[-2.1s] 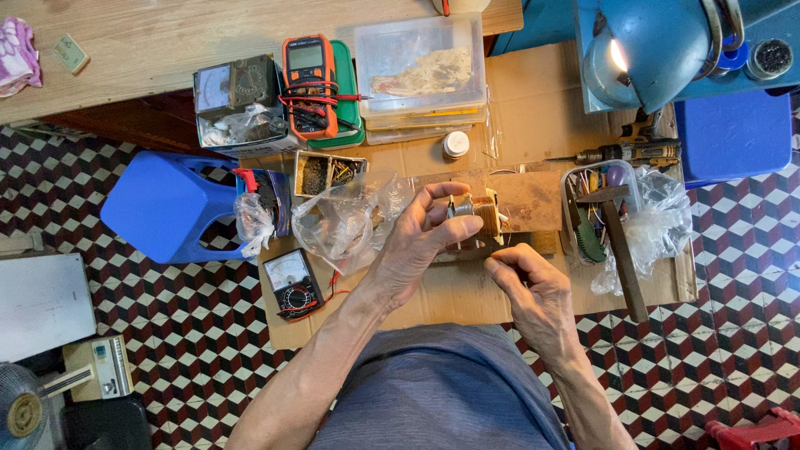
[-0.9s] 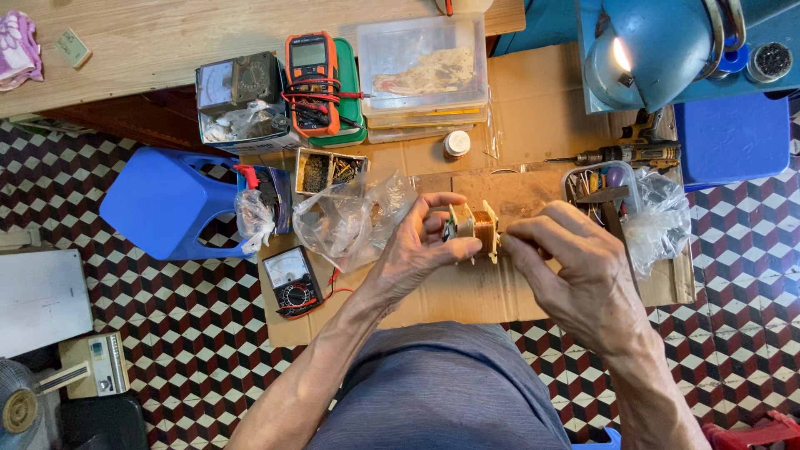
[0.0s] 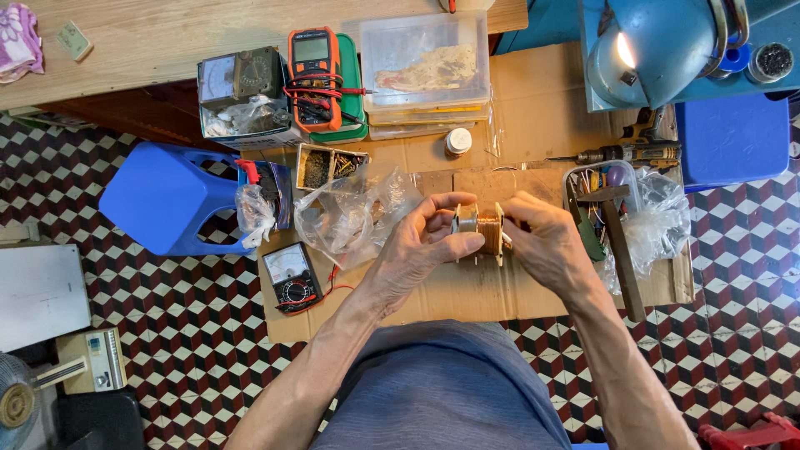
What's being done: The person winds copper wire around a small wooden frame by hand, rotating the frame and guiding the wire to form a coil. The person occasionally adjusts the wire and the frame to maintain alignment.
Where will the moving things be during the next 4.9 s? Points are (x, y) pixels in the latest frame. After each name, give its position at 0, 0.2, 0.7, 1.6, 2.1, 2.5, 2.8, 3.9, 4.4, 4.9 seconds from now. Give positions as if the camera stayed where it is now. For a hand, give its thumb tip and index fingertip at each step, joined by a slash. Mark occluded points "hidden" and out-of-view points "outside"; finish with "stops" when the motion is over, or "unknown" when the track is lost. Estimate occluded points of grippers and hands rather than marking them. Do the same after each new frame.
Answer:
small wooden frame wound with copper wire: (482, 234) (485, 243) (479, 222) (489, 241) (476, 223) (477, 213) (483, 226) (485, 230) (479, 224) (487, 221)
left hand: (473, 244)/(471, 200) (478, 257)/(470, 210) (475, 231)/(464, 192) (477, 248)/(478, 209) (470, 226)/(464, 195) (468, 215)/(466, 190) (469, 227)/(470, 202) (474, 232)/(473, 203) (471, 225)/(463, 195) (474, 221)/(474, 196)
right hand: (490, 220)/(492, 217) (500, 189)/(500, 183) (506, 246)/(506, 236) (491, 193)/(490, 186) (503, 237)/(502, 228) (486, 269)/(483, 260) (487, 226)/(486, 218) (485, 237)/(477, 226) (507, 231)/(504, 221) (489, 248)/(477, 237)

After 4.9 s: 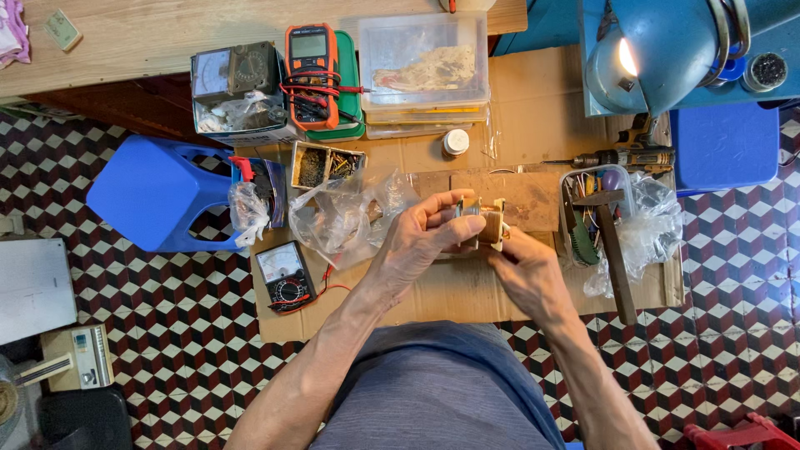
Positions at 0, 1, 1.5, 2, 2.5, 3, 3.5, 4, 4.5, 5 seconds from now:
small wooden frame wound with copper wire: (484, 224) (488, 232) (473, 217) (486, 231) (474, 210) (494, 231) (471, 209) (488, 236) (472, 205) (479, 227)
left hand: (472, 224)/(471, 198) (474, 230)/(474, 205) (466, 213)/(457, 194) (471, 227)/(471, 205) (466, 207)/(462, 192) (477, 230)/(469, 203) (460, 207)/(461, 195) (477, 237)/(461, 208) (462, 202)/(458, 187) (468, 223)/(460, 202)
right hand: (485, 250)/(473, 239) (488, 223)/(489, 225) (496, 245)/(492, 238) (487, 216)/(482, 211) (489, 254)/(484, 248) (482, 194)/(476, 187) (500, 257)/(494, 249) (495, 189)/(491, 184) (487, 263)/(481, 253) (501, 188)/(498, 183)

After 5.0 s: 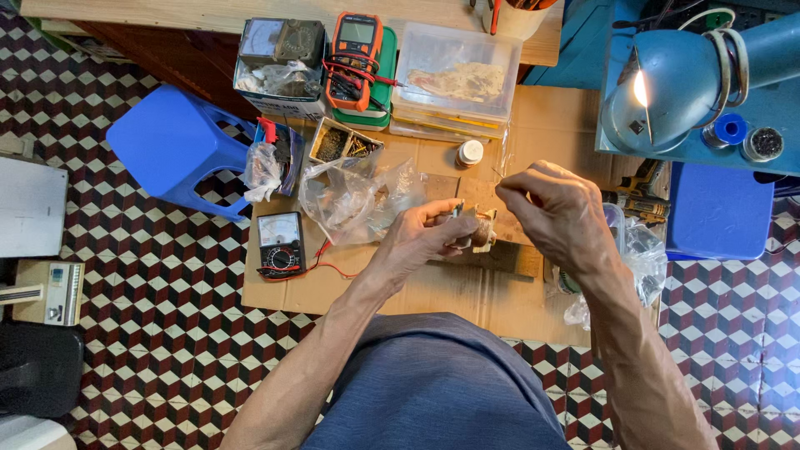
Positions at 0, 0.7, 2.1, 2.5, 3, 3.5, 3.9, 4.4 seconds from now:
small wooden frame wound with copper wire: (478, 229) (487, 234) (476, 212) (473, 225) (483, 219) (473, 210) (486, 221) (473, 204)
left hand: (469, 220)/(464, 204) (475, 226)/(470, 206) (464, 201)/(473, 198) (463, 212)/(469, 201) (468, 207)/(471, 197) (464, 197)/(462, 189) (471, 209)/(473, 197) (462, 190)/(466, 189)
right hand: (506, 195)/(504, 190) (490, 198)/(487, 189) (473, 237)/(466, 228) (494, 197)/(493, 191) (478, 242)/(471, 238) (484, 245)/(476, 236) (475, 220)/(472, 220) (478, 253)/(474, 242)

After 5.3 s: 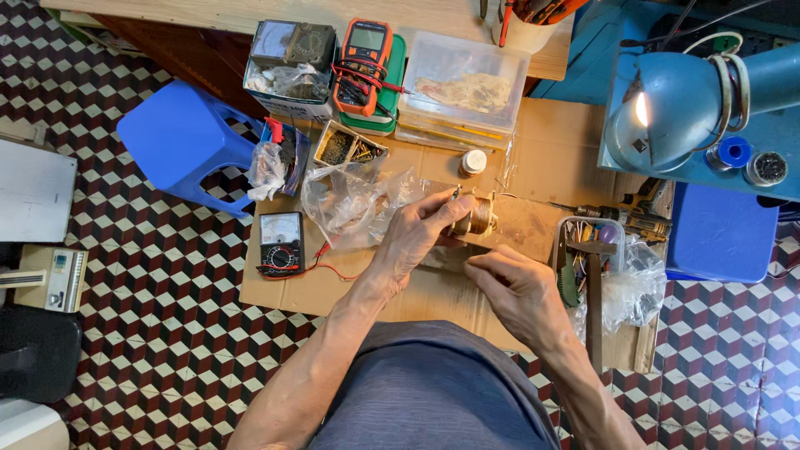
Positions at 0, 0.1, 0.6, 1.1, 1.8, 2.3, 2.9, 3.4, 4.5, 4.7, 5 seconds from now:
small wooden frame wound with copper wire: (475, 214) (481, 218) (477, 223) (491, 238) (493, 229) (483, 221) (497, 241) (486, 221) (491, 231) (487, 237) (482, 222)
left hand: (462, 200)/(469, 197) (470, 207)/(468, 196) (471, 210)/(469, 198) (475, 221)/(475, 210) (487, 208)/(487, 230) (484, 204)/(480, 193) (488, 221)/(495, 227) (476, 200)/(486, 214) (475, 215)/(490, 216) (477, 217)/(484, 228) (475, 208)/(481, 203)
right hand: (473, 273)/(469, 261) (473, 262)/(466, 244) (500, 224)/(498, 216) (500, 218)/(493, 208) (483, 260)/(477, 246) (497, 234)/(496, 223) (510, 194)/(508, 187) (473, 271)/(472, 261) (489, 227)/(486, 215) (513, 193)/(512, 188) (494, 244)/(495, 235)

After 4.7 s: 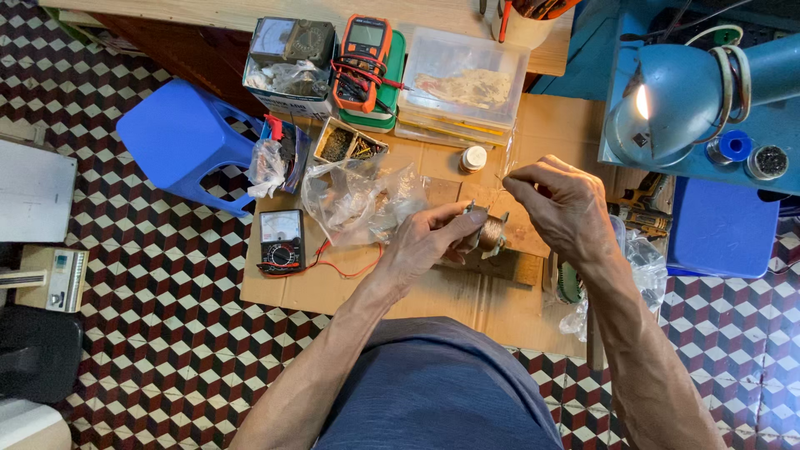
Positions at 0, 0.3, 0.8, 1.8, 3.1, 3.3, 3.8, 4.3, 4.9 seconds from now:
small wooden frame wound with copper wire: (488, 233) (482, 218) (490, 246) (487, 244) (489, 262) (487, 249) (482, 221) (490, 267) (485, 252)
left hand: (478, 212)/(484, 224) (476, 204)/(482, 199) (472, 234)/(484, 214) (479, 270)/(479, 212) (475, 291)/(473, 234) (477, 279)/(471, 224) (471, 241)/(462, 196) (472, 296)/(477, 238) (471, 262)/(472, 222)
right hand: (513, 189)/(512, 184) (495, 239)/(495, 230) (503, 212)/(501, 201) (513, 225)/(511, 218) (511, 211)/(512, 205) (512, 233)/(511, 224) (491, 284)/(492, 276) (501, 217)/(502, 212) (513, 201)/(514, 198)

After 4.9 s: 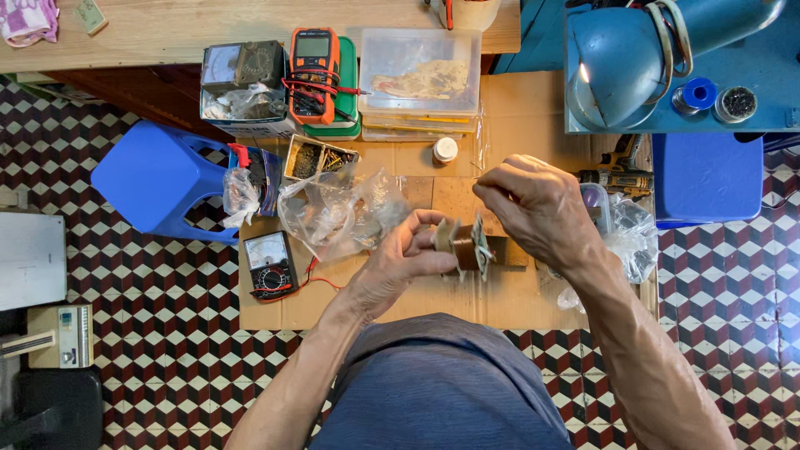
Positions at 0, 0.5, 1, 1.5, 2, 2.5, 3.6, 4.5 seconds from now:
small wooden frame wound with copper wire: (465, 246) (437, 215) (414, 205) (457, 250) (471, 257) (449, 216) (447, 213) (449, 225)
left hand: (451, 259)/(449, 218) (404, 213)/(438, 211) (381, 206)/(410, 198) (427, 247)/(448, 232) (468, 281)/(456, 225) (446, 244)/(427, 195) (418, 213)/(439, 205) (415, 218)/(447, 221)
right hand: (483, 191)/(484, 188) (490, 223)/(488, 218) (500, 247)/(498, 245) (469, 203)/(466, 202) (473, 216)/(479, 211) (470, 285)/(470, 272) (471, 267)/(467, 258) (480, 231)/(470, 227)

